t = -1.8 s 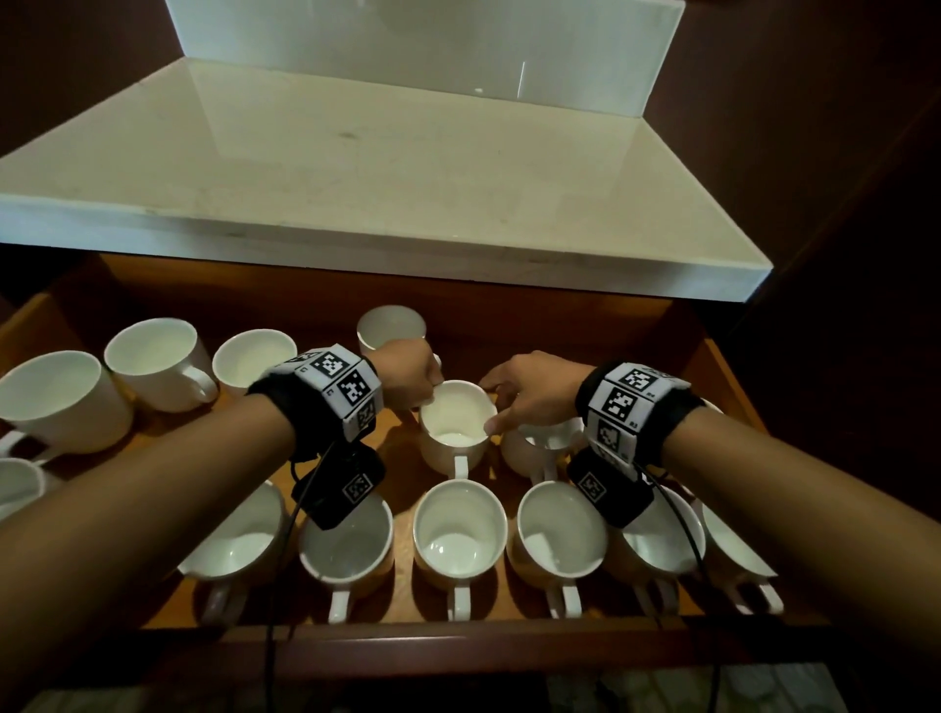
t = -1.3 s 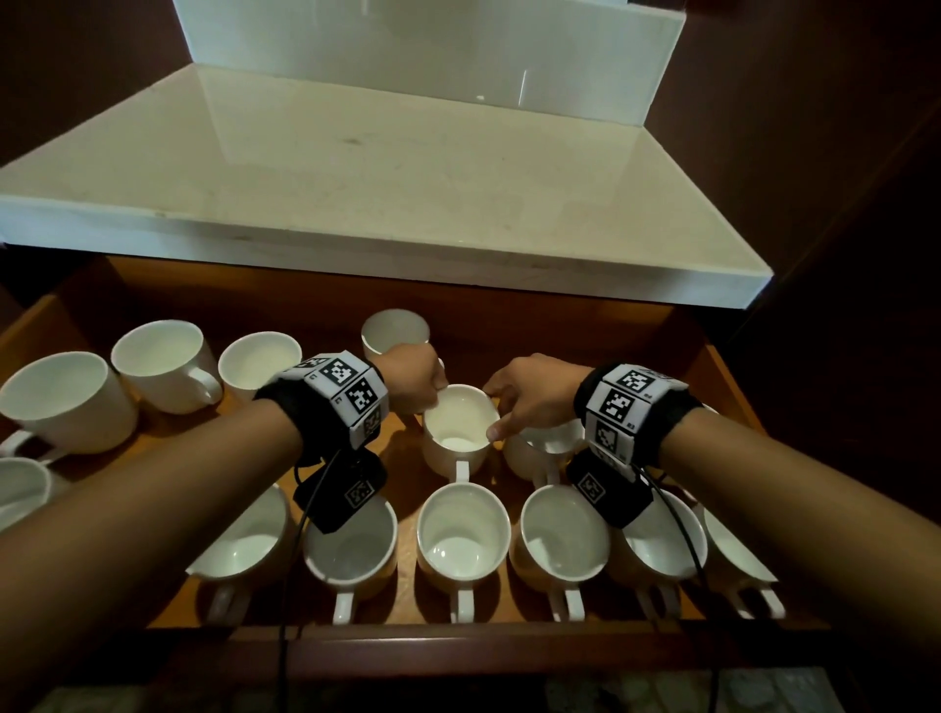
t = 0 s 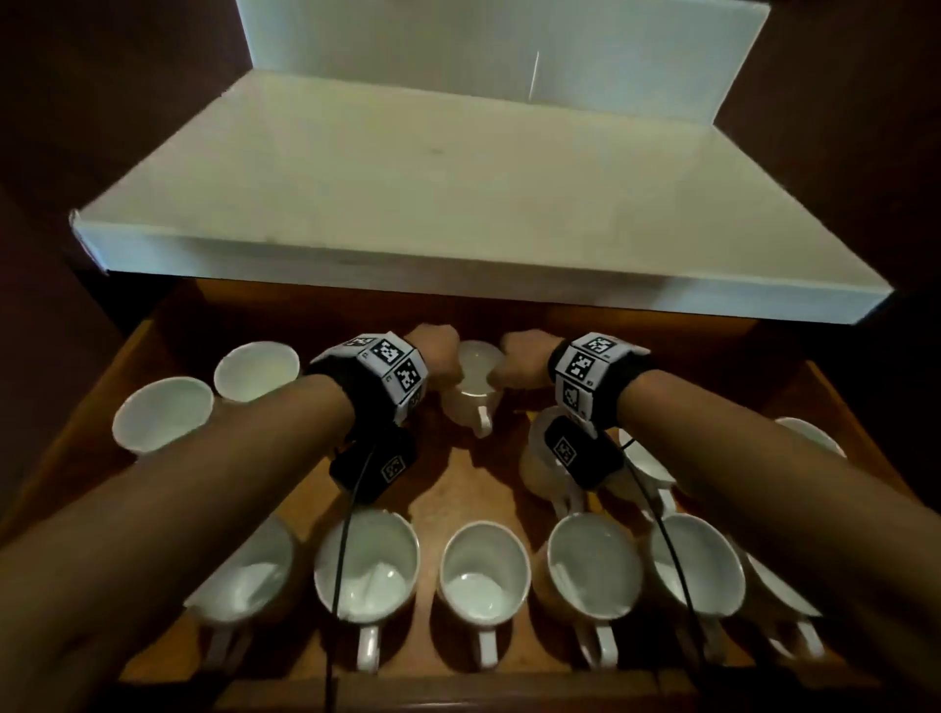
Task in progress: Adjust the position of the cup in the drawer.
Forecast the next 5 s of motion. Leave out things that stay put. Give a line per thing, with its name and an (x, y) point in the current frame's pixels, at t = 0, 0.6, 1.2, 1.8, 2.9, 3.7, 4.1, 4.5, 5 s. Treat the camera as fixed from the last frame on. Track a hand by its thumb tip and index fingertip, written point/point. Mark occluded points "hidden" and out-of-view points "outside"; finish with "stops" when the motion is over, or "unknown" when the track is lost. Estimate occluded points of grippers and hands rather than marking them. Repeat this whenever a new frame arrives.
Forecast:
white ceramic cup: (473, 384) (477, 434) (482, 456) (481, 463) (443, 477) stops
white ceramic cup: (348, 375) (348, 375) (348, 375) (348, 375) (362, 402) (377, 451) (370, 457) (365, 458) (347, 463)
left hand: (457, 372)/(449, 365) (451, 401)/(453, 392) (458, 412)/(460, 408) (458, 419)/(461, 410) (331, 372)/(335, 368) (364, 401)/(384, 389) (358, 409)/(381, 398) (362, 412)/(381, 392) (352, 415)/(339, 424)
right hand: (490, 379)/(506, 370) (499, 422)/(525, 423) (500, 453)/(523, 443) (498, 462)/(512, 441) (375, 371)/(366, 349) (408, 426)/(444, 436) (407, 433)/(445, 441) (407, 433)/(442, 437) (398, 425)/(430, 426)

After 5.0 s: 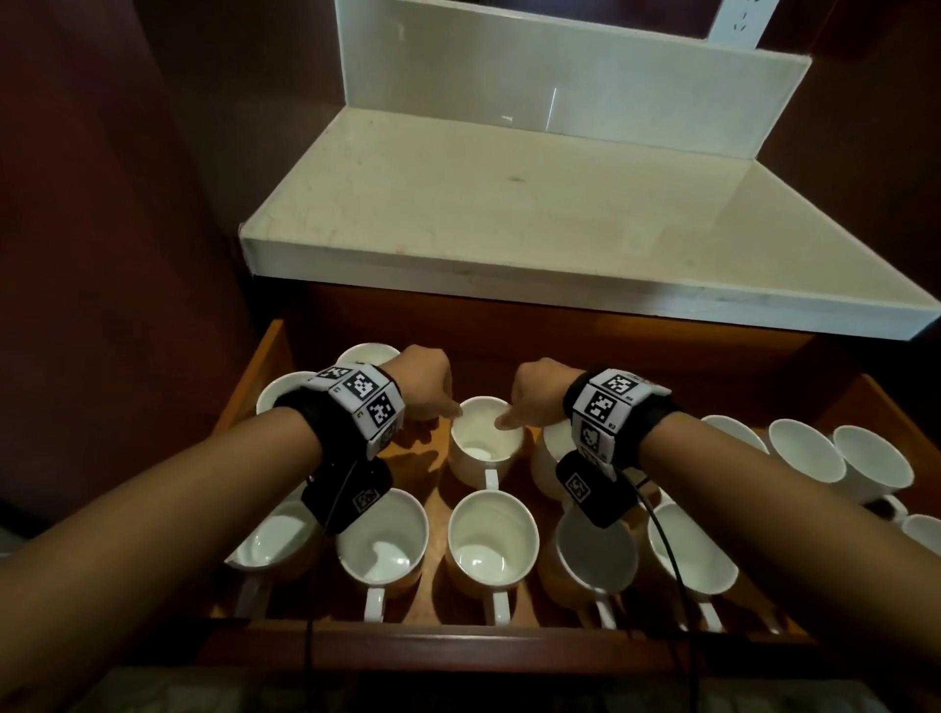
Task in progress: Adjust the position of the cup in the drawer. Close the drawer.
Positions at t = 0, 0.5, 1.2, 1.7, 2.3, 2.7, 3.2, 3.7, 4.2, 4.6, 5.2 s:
white ceramic cup: (368, 356) (380, 384) (406, 421) (404, 434) stops
white ceramic cup: (281, 391) (281, 391) (281, 391) (281, 391) (281, 391) (293, 417) (291, 412) (285, 417) (318, 476) (376, 582) (376, 582)
wooden drawer: (581, 492) (581, 492) (581, 492) (581, 492) (581, 492) (581, 492) (581, 492) (581, 492) (581, 492) (581, 492) (582, 464)
left hand: (461, 406)/(446, 415) (381, 410)/(370, 358) (377, 437)/(430, 385) (375, 456)/(426, 399) (325, 410)/(367, 340) (301, 380)/(308, 371) (308, 357)/(300, 362) (329, 375)/(327, 366) (452, 399)/(440, 372) (643, 589)/(611, 511) (650, 593)/(588, 437)
right hand: (496, 419)/(528, 419) (387, 391)/(388, 338) (433, 433)/(439, 416) (431, 450)/(446, 433) (399, 413)/(399, 365) (303, 431)/(330, 398) (320, 424)/(331, 390) (322, 411)/(339, 364) (427, 412)/(430, 360) (623, 618)/(600, 499) (610, 606)/(630, 421)

